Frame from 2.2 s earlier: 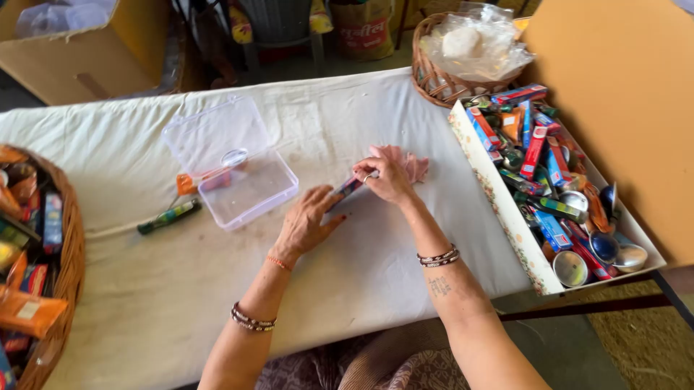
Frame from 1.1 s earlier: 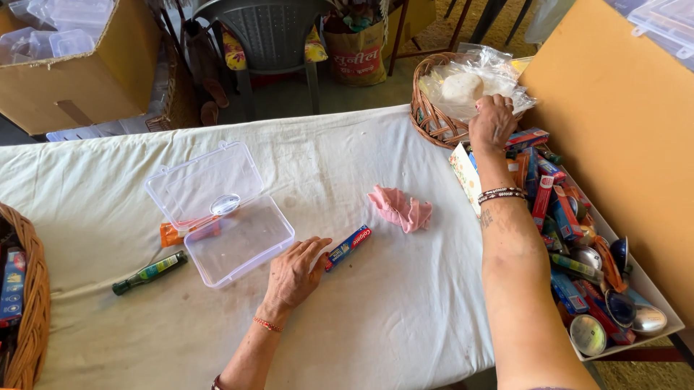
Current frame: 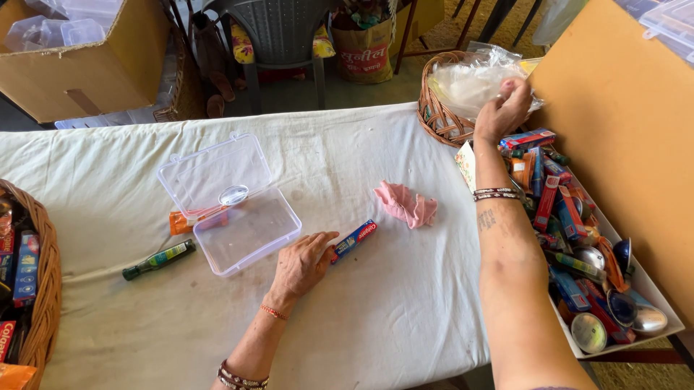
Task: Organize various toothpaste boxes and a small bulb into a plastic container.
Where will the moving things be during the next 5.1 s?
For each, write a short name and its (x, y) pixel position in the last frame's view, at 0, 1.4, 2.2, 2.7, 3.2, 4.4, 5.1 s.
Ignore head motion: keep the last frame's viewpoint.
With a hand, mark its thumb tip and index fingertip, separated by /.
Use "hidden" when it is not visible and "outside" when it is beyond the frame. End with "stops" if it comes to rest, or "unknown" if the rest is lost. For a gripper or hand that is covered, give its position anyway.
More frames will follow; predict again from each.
clear plastic bag: (483, 85) (346, 211) (346, 211) (351, 222) (339, 234) (340, 199) (353, 222)
left hand: (331, 248)/(335, 235) (313, 231)/(307, 216) (311, 230)/(310, 212) (318, 234)/(300, 211) (292, 221)/(294, 225) (267, 221)/(275, 220) (334, 241)/(342, 236)
right hand: (507, 86)/(501, 83) (377, 202)/(374, 202) (382, 199)/(374, 207) (381, 205)/(376, 198) (374, 205)/(372, 208) (381, 200)/(378, 201) (398, 198)/(385, 195)

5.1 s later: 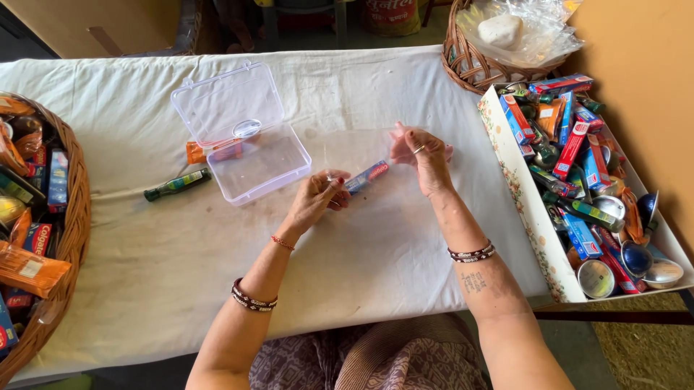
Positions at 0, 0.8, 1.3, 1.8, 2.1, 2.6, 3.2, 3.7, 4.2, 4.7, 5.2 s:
blue and red Colgate toothpaste box: (365, 178) (365, 178) (365, 178) (365, 178) (365, 178) (365, 178) (365, 178) (363, 181) (402, 128) (379, 136) (375, 146)
clear plastic bag: (360, 160) (353, 157) (360, 160) (334, 170) (328, 173) (344, 150) (347, 146) (321, 144) (331, 170) (327, 171) (312, 178)
clear plastic container with hinged lid: (243, 136) (241, 134) (192, 132) stops
left hand: (341, 179)/(349, 176) (319, 171)/(314, 158) (271, 160)/(253, 145) (297, 153)/(301, 154) (280, 149)/(289, 152) (315, 167)/(299, 141) (312, 162)/(310, 155) (293, 169)/(291, 141) (295, 181)/(303, 153) (347, 196)/(348, 182) (347, 193)/(330, 183)
right hand: (407, 135)/(394, 134) (408, 129)/(401, 128) (407, 130)/(399, 127) (368, 163)/(365, 160) (365, 168)/(363, 170) (378, 151)/(377, 154) (386, 147)/(384, 151) (384, 188)/(375, 162) (419, 146)/(422, 130) (396, 152)/(395, 143) (392, 156)/(392, 146)

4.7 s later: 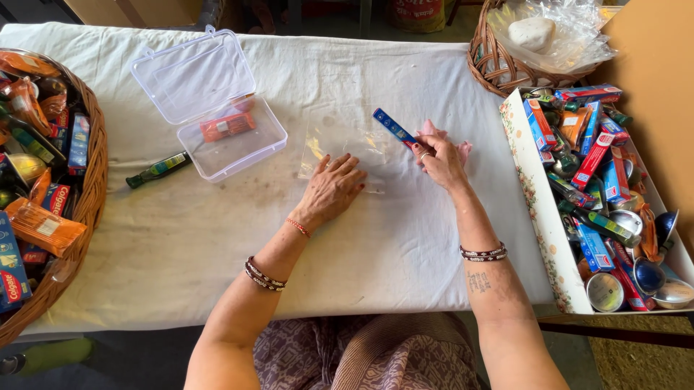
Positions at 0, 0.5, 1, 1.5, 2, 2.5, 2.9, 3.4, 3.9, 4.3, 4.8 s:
blue and red Colgate toothpaste box: (398, 130) (393, 140) (381, 146) (367, 148) (364, 149) stops
clear plastic bag: (345, 158) (330, 165) (333, 167) (348, 173) stops
left hand: (361, 186)/(363, 173) (361, 183)/(345, 171) (354, 174)/(347, 153) (337, 149)/(326, 139) (337, 157)/(336, 140) (339, 157)/(335, 137) (338, 162)/(335, 132) (331, 159)/(326, 129) stops
right hand: (414, 147)/(413, 139) (409, 151)/(410, 141) (397, 158)/(398, 140) (385, 161)/(385, 141) stops

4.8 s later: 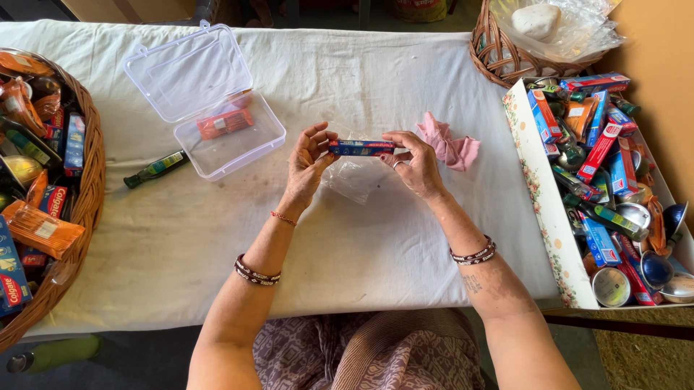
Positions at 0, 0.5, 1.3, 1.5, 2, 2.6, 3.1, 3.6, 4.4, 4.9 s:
blue and red Colgate toothpaste box: (362, 147) (365, 146) (374, 145) (383, 146) (386, 148) (398, 155) (403, 156) (381, 162) (364, 154) (358, 144)
clear plastic bag: (345, 172) (345, 172) (345, 172) (345, 172) (328, 156) (325, 156) (319, 155) (321, 151) (336, 150) (329, 135)
left hand: (332, 153)/(327, 124) (335, 151)/(329, 125) (341, 159)/(338, 130) (360, 177)/(359, 144) (366, 179)/(364, 159) (347, 174)/(342, 168) (352, 173)/(347, 172) (349, 161)/(346, 160) (311, 160)/(313, 129) (316, 144)/(254, 120)
right hand: (382, 156)/(383, 136) (384, 156)/(385, 136) (383, 151)/(390, 127) (388, 144)/(399, 117) (388, 143)/(376, 135) (400, 166)/(396, 146) (409, 167)/(409, 153) (384, 174)/(385, 157) (381, 165)/(382, 147) (379, 157)/(379, 143)

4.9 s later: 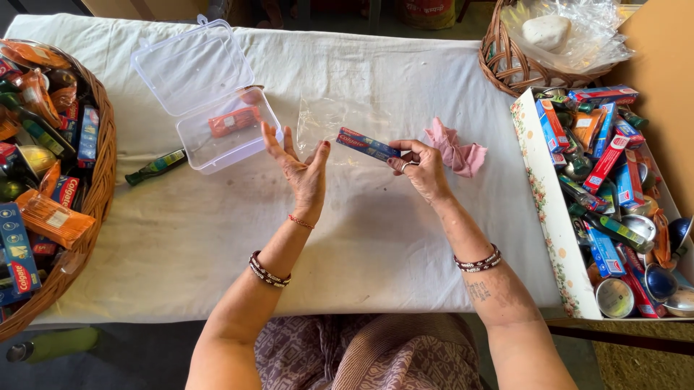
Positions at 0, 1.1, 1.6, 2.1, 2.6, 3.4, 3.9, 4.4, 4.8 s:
blue and red Colgate toothpaste box: (369, 146) (345, 152) (346, 152) (367, 168) (363, 183) (357, 182) (363, 178) (359, 179) (363, 175)
clear plastic bag: (347, 134) (348, 136) (352, 131) (366, 150) (371, 158) (363, 155) (364, 153) (364, 151) (369, 149)
left hand: (327, 145)/(268, 119) (347, 148)/(348, 130) (344, 146)/(344, 123) (349, 153)/(354, 146) (351, 156)/(358, 154) (339, 148)/(346, 147) (342, 151)/(342, 152) (336, 145)/(340, 148) (333, 142)/(314, 121)
right hand: (388, 160)/(390, 146) (384, 176)/(367, 155) (375, 168)/(372, 153) (382, 173)/(378, 160) (377, 186)/(368, 176) (370, 192)/(363, 178) (374, 185)/(371, 172) (371, 177)/(372, 171) (387, 157)/(386, 165)

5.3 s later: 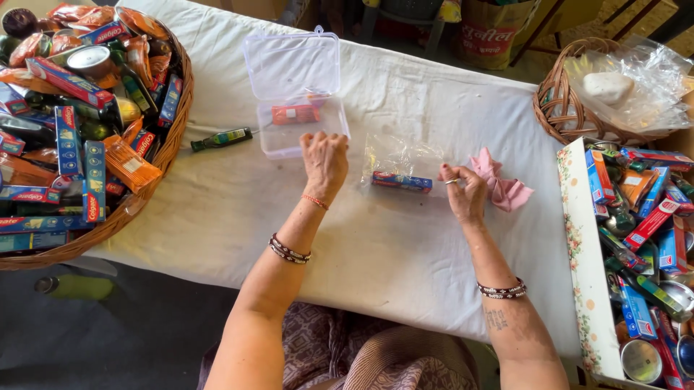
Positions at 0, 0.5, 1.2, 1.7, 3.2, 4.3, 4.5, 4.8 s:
blue and red Colgate toothpaste box: (402, 182) (435, 178) stops
clear plastic bag: (403, 163) (438, 158) stops
clear plastic container with hinged lid: (297, 97) (369, 114) (369, 107) stops
small dark green bottle: (222, 139) (222, 139) (216, 139) (327, 114) (466, 148) (492, 167) (495, 179) (468, 174)
left hand: (340, 146)/(341, 145) (388, 176)/(388, 170) (241, 143)/(236, 126) (338, 123)/(319, 96) (406, 190)/(415, 174) (392, 173)/(400, 159) (396, 189)/(403, 172) (395, 193)/(404, 172)
right hand: (446, 164)/(442, 177) (473, 167)/(473, 169) (483, 160)/(493, 156) (459, 163)/(474, 152) (475, 163)/(471, 154) (514, 162)/(511, 169) (517, 173)/(512, 180) (486, 166)/(481, 173)

